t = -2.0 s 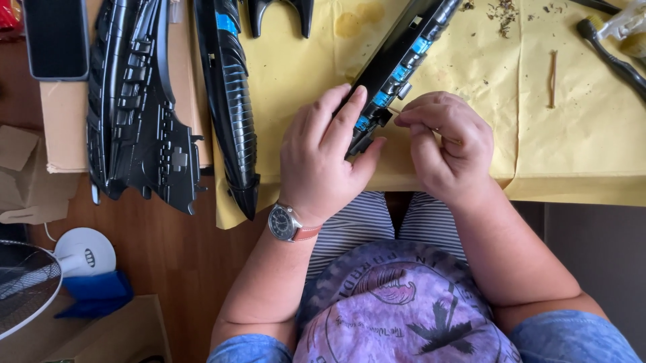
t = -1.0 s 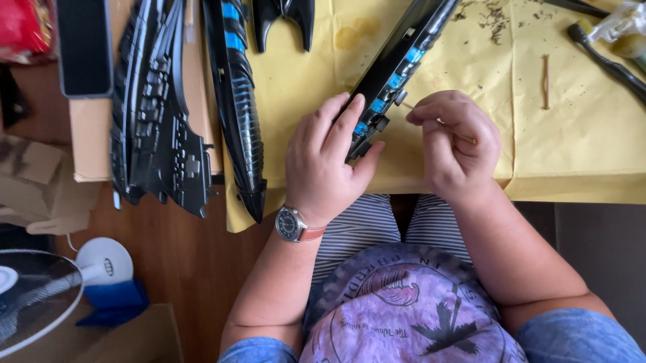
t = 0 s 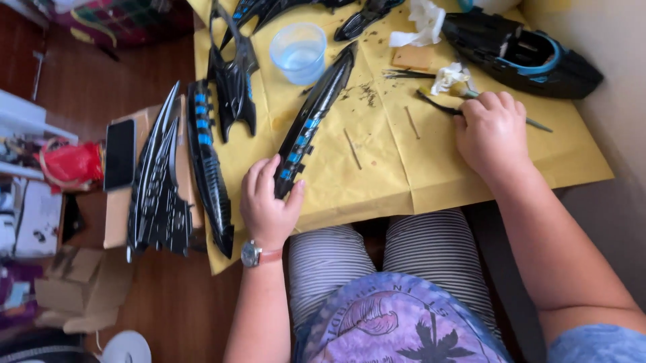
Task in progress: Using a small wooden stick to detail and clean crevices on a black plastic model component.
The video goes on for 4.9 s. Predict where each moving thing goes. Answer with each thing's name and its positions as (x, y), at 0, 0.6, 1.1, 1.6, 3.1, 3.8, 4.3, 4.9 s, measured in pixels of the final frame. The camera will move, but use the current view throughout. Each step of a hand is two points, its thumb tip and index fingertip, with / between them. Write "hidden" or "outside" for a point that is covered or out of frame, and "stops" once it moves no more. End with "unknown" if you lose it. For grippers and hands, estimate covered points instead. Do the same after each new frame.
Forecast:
black toothbrush: (452, 111) (337, 164) (330, 162) (329, 154) (328, 162) (329, 157) (332, 148) (329, 147)
long black and blue model component with side tabs: (313, 117) (301, 126) (295, 130) (288, 131) (292, 133) (291, 128) (294, 125) (296, 127)
left hand: (301, 180)/(278, 157) (296, 181)/(271, 161) stops
right hand: (460, 121)/(467, 114) (334, 166)/(348, 168) (331, 162)/(347, 166) (332, 155)/(349, 156) (332, 163)/(348, 164) (336, 160)/(353, 159) (338, 150)/(357, 153) (336, 149)/(351, 150)

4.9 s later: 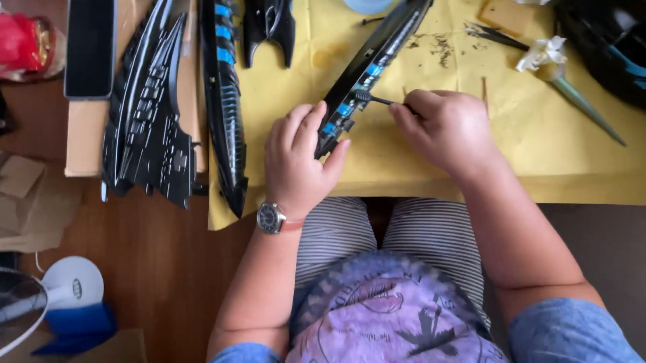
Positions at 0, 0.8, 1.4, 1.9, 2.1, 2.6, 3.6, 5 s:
thin wooden stick: (485, 93) (485, 93) (485, 93) (485, 85) (451, 94) (360, 118) (363, 112) (355, 111)
black toothbrush: (401, 105) (546, 108) (542, 118) stops
right hand: (398, 109)/(413, 114) (533, 115)/(542, 110) (491, 103)/(495, 86) (498, 106)/(490, 90) (451, 109)/(447, 103) (377, 120)/(371, 123) (378, 116)/(373, 117) (366, 114)/(358, 113)

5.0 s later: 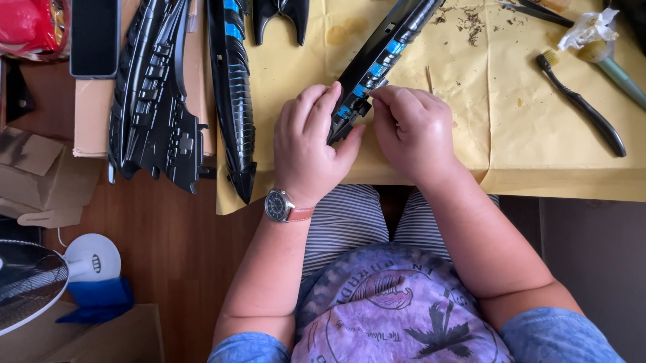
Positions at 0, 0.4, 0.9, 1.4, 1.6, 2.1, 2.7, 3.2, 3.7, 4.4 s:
thin wooden stick: (370, 95) (372, 90) (371, 92) (370, 93) (370, 94) (369, 97) (367, 95) (367, 94) (366, 95) (409, 85)
right hand: (382, 98)/(374, 97) (384, 94)/(379, 94) (381, 98)/(377, 97) (380, 99)/(376, 97) (379, 99)/(376, 99) (377, 102)/(374, 103) (378, 97)/(373, 98) (378, 97)/(374, 95) (377, 99)/(373, 98) (415, 85)/(405, 78)

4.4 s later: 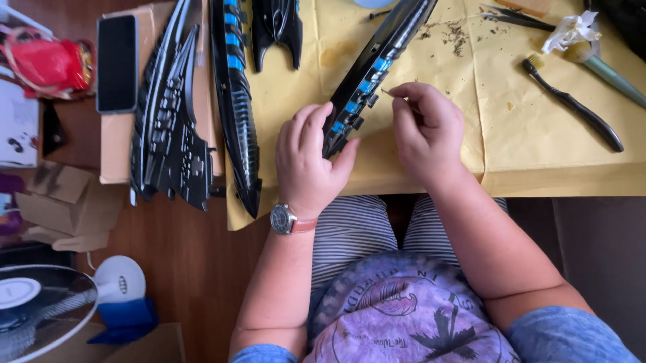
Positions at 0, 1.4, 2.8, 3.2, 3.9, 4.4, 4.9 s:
thin wooden stick: (398, 99) (368, 128) (337, 126) (337, 125) (337, 129) (338, 131) hidden
long black and blue model component with side tabs: (376, 64) (379, 63) (355, 78) stops
left hand: (357, 137)/(331, 105) (346, 145)/(331, 107) stops
right hand: (403, 98)/(392, 93) (380, 127)/(376, 124) (346, 120)/(350, 120) (351, 112)/(344, 115) (347, 124)/(341, 125) (349, 128)/(346, 129) (351, 120)/(354, 130)

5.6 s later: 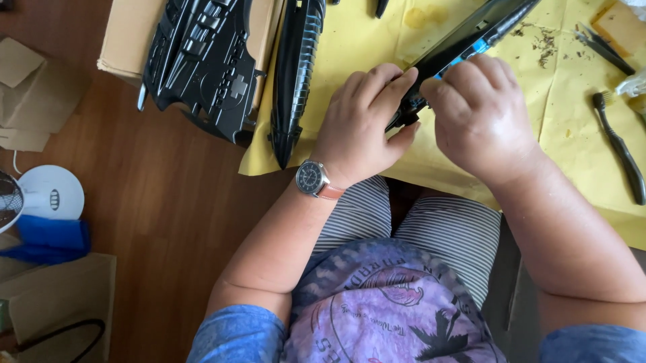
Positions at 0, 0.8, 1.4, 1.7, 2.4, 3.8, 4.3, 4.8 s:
thin wooden stick: hidden (444, 105) (418, 105) (418, 103) (418, 105) (422, 111) (429, 110) (433, 105)
right hand: (457, 86)/(430, 86) (460, 106)/(456, 109) (429, 109)/(427, 110) (431, 107)/(428, 108) (433, 110)/(429, 111) (437, 113)/(434, 119) (441, 116)/(437, 121) (446, 111)/(444, 118)

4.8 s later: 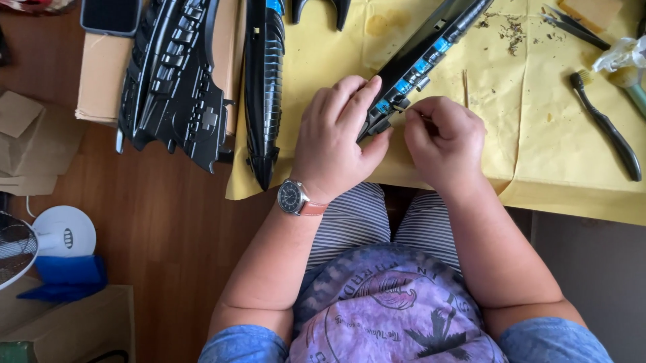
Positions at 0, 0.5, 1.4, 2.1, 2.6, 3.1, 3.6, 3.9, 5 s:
thin wooden stick: (403, 109) (402, 112) (398, 113) (397, 113) (393, 115) stops

